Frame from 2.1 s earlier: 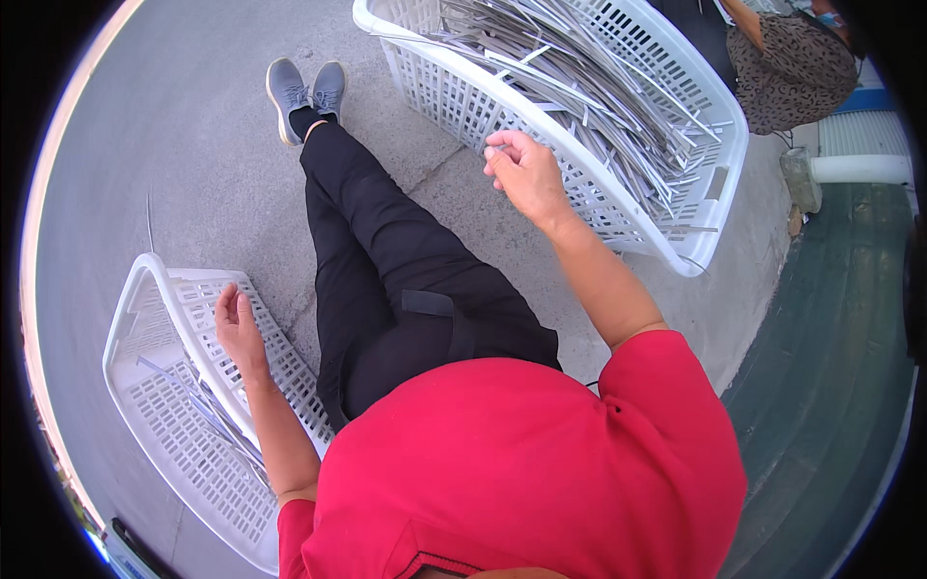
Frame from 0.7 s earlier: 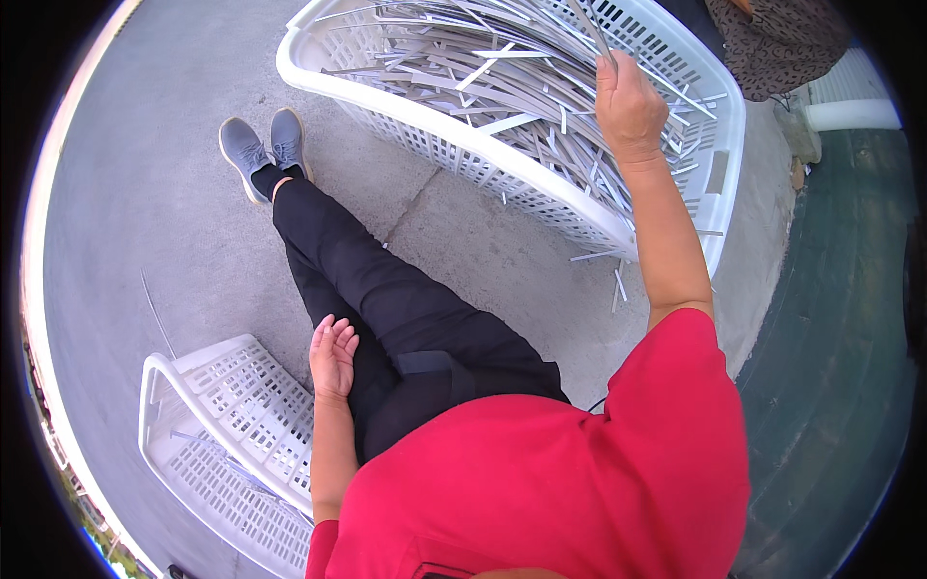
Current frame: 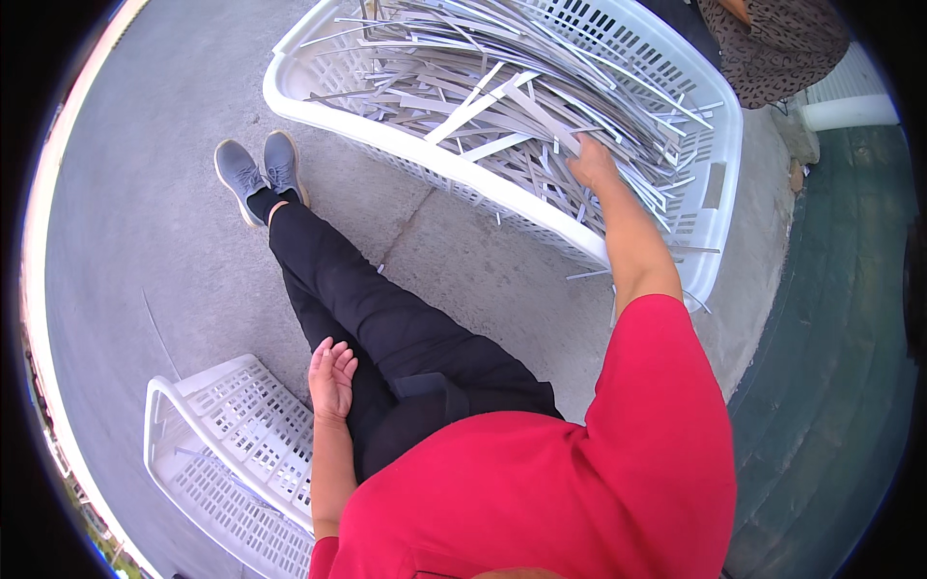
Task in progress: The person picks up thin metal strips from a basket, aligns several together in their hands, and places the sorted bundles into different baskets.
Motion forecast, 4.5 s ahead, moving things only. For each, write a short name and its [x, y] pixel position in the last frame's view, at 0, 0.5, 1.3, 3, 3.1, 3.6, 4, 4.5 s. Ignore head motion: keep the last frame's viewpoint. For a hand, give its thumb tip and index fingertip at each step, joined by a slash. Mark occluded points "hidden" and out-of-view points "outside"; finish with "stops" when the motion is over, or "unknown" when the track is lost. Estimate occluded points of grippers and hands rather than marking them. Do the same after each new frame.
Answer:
bundle of thin metal strips: [539, 113] [534, 117] [669, 52] [648, 98] [634, 95] [250, 320] [287, 404] [294, 382]
left hand: [325, 350]/[330, 340] [327, 348]/[331, 338] [333, 350]/[335, 340] [353, 354]/[352, 343] [354, 354]/[352, 343] [355, 398]/[319, 328] [245, 400]/[254, 384] [215, 417]/[217, 406]
right hand: [570, 159]/[576, 139] [572, 166]/[578, 147] [658, 126]/[669, 121] [633, 161]/[647, 166] [624, 160]/[639, 164] [386, 307]/[394, 295] [371, 396]/[352, 374] [431, 255]/[436, 232]

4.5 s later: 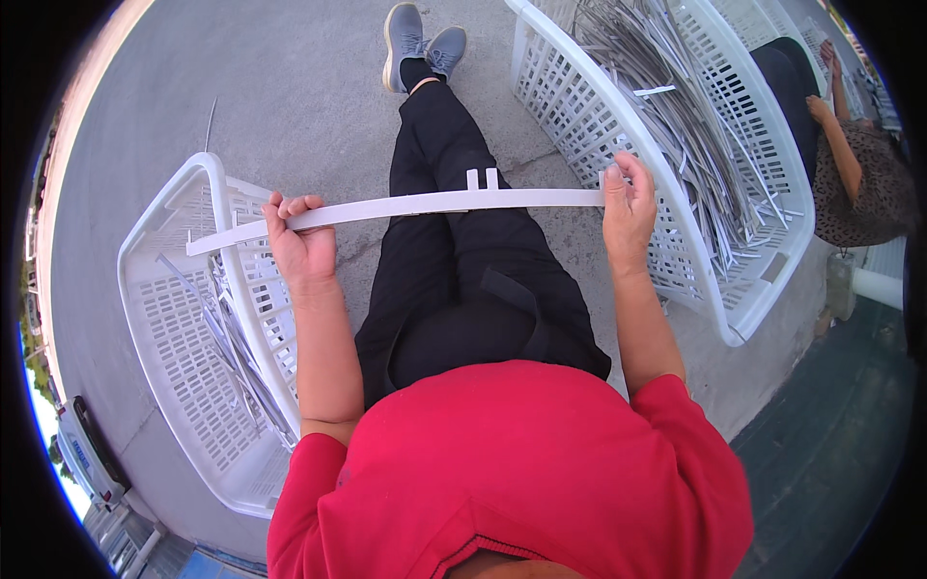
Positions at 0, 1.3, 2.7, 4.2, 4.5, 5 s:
bundle of thin metal strips: [406, 206] [143, 388] hidden hidden hidden hidden
left hand: [263, 208]/[274, 198] [162, 376]/[171, 375] [419, 241]/[416, 234] stops
right hand: [608, 170]/[611, 160] [467, 221]/[458, 229] [660, 199]/[664, 201] [633, 186]/[647, 181] [635, 185]/[637, 187] [686, 192]/[687, 181]

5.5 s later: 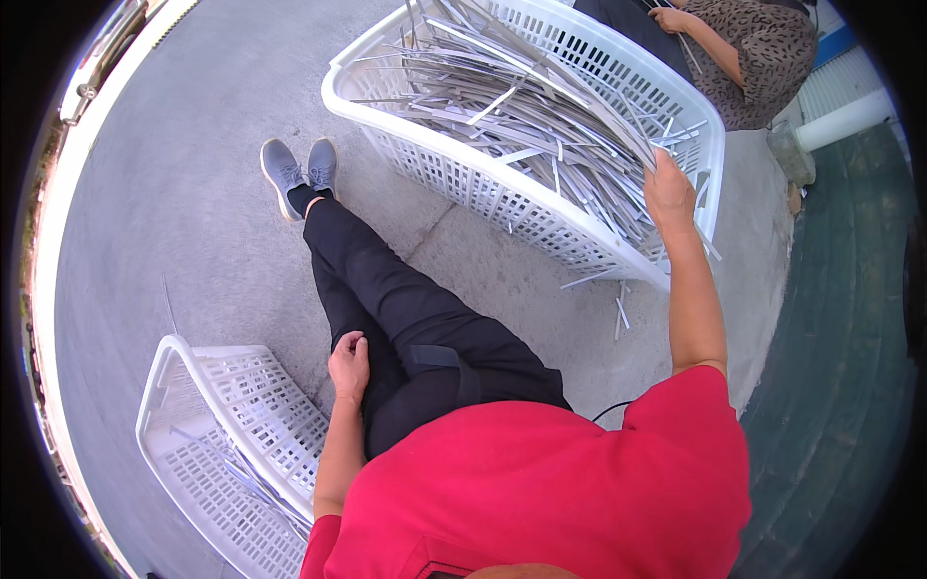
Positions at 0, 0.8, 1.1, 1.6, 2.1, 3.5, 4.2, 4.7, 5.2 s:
bundle of thin metal strips: [605, 111] [338, 255] [315, 324] [313, 383] [320, 393] [316, 356] [315, 265] [382, 279] [372, 277]
left hand: [361, 339]/[358, 334] [320, 321]/[291, 299] [324, 356]/[317, 345] [286, 401]/[240, 377] [283, 382]/[293, 364] [350, 382]/[328, 365] [329, 343]/[331, 341] [331, 346]/[329, 346] [302, 378]/[309, 379]
right hand: [652, 164]/[656, 157] [403, 214]/[391, 208] [384, 271]/[370, 267] [366, 326]/[346, 323] [358, 357]/[337, 354] [330, 373]/[309, 350] [310, 306]/[319, 290] [401, 300]/[425, 290] [418, 284]/[420, 269]

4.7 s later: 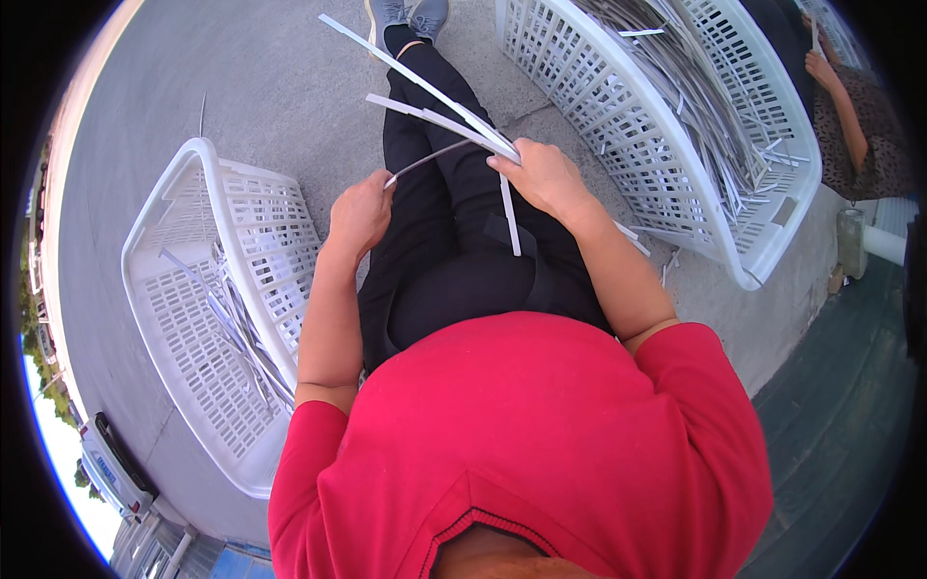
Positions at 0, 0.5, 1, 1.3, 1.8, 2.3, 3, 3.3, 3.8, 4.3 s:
bundle of thin metal strips: [478, 133] [467, 127] [387, 187] [387, 204] [400, 196] [333, 169] [124, 415] [170, 332] hidden hidden
left hand: [388, 185]/[383, 186] [339, 213]/[345, 217] [206, 224]/[224, 202] [202, 232]/[210, 216] [289, 191]/[299, 173] [335, 167]/[371, 145] [105, 447]/[108, 432] [184, 337]/[163, 339] [420, 179]/[414, 157] [427, 187]/[426, 183]
right hand: [493, 161]/[518, 163] [514, 153]/[518, 141] [487, 179]/[474, 154] [500, 186]/[485, 164] [452, 192]/[439, 173] [355, 181]/[352, 162] [461, 145]/[457, 119] [497, 131]/[498, 108] [683, 127]/[680, 114] [662, 120]/[663, 117]

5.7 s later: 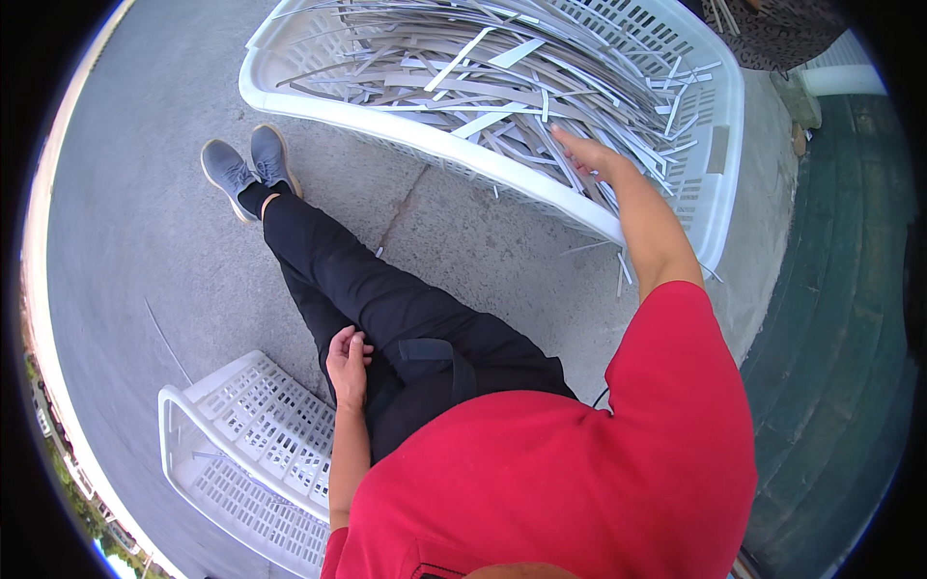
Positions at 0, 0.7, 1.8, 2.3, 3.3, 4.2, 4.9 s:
bundle of thin metal strips: hidden [552, 115] [376, 329] [325, 398] [314, 406] [237, 577] hidden
left hand: [358, 335]/[355, 328] [368, 334]/[365, 327] [365, 421]/[349, 338] [282, 404]/[284, 367] [255, 438]/[256, 428] outside [276, 475]/[263, 474]
right hand: [549, 133]/[567, 150] [601, 145]/[612, 150] [518, 373]/[509, 349] [410, 376]/[400, 360] [428, 245]/[419, 246] [388, 332]/[389, 329] [392, 329]/[390, 316]

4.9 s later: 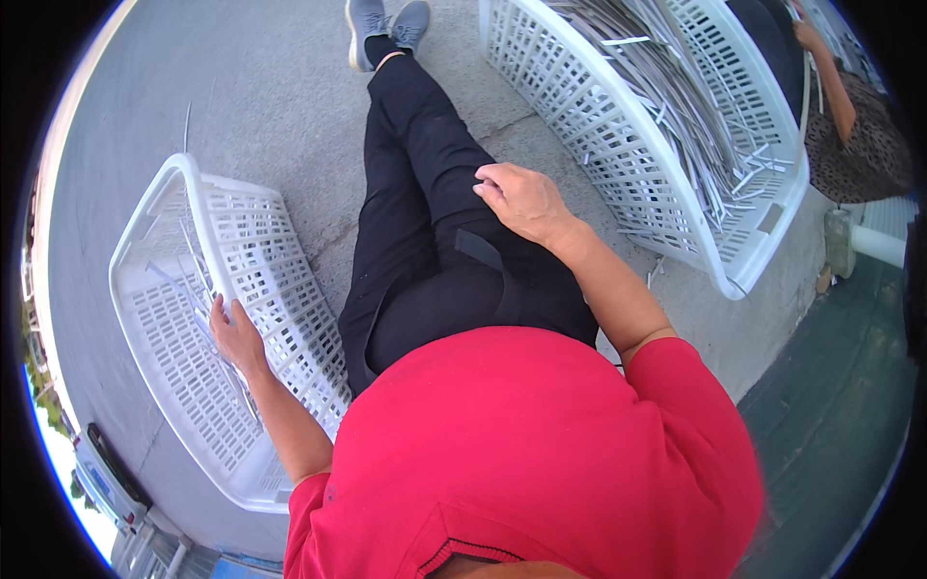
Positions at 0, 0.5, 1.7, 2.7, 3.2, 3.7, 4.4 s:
bundle of thin metal strips: hidden hidden hidden hidden [652, 126] [715, 161] [410, 176]
left hand: [235, 304]/[220, 299] [402, 194]/[403, 186] [412, 196]/[411, 192] [413, 194]/[412, 191] [412, 196]/[412, 192] [416, 199]/[416, 194] [378, 197]/[395, 156]
right hand: [485, 188]/[487, 178] [687, 130]/[686, 129] [592, 117]/[605, 116] [610, 118]/[615, 117] [683, 170]/[682, 171] [755, 236]/[755, 232] [509, 235]/[498, 238]

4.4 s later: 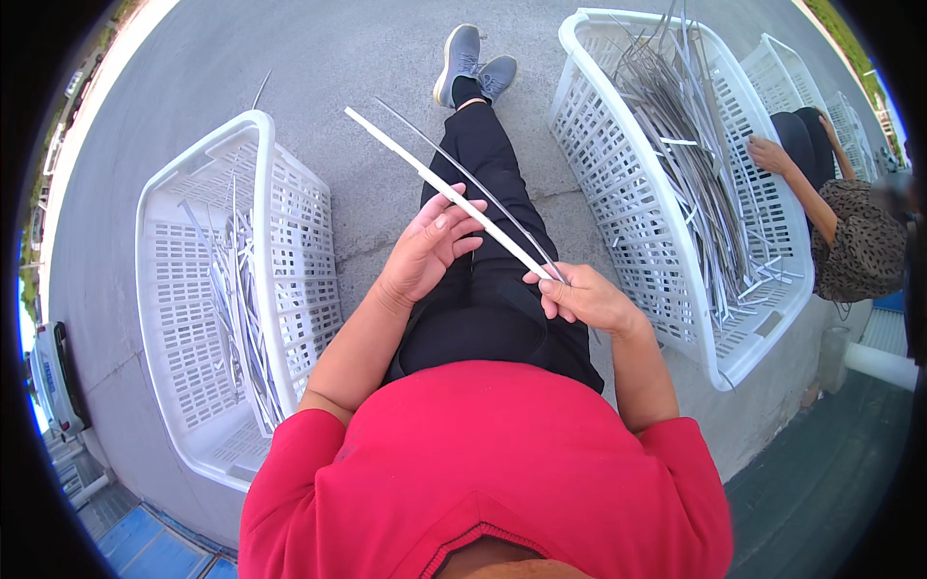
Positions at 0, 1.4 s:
bundle of thin metal strips: [472, 210] [416, 179]
left hand: [447, 217]/[464, 189] [427, 184]/[452, 165]
right hand: [544, 282]/[531, 285] [430, 163]/[429, 157]

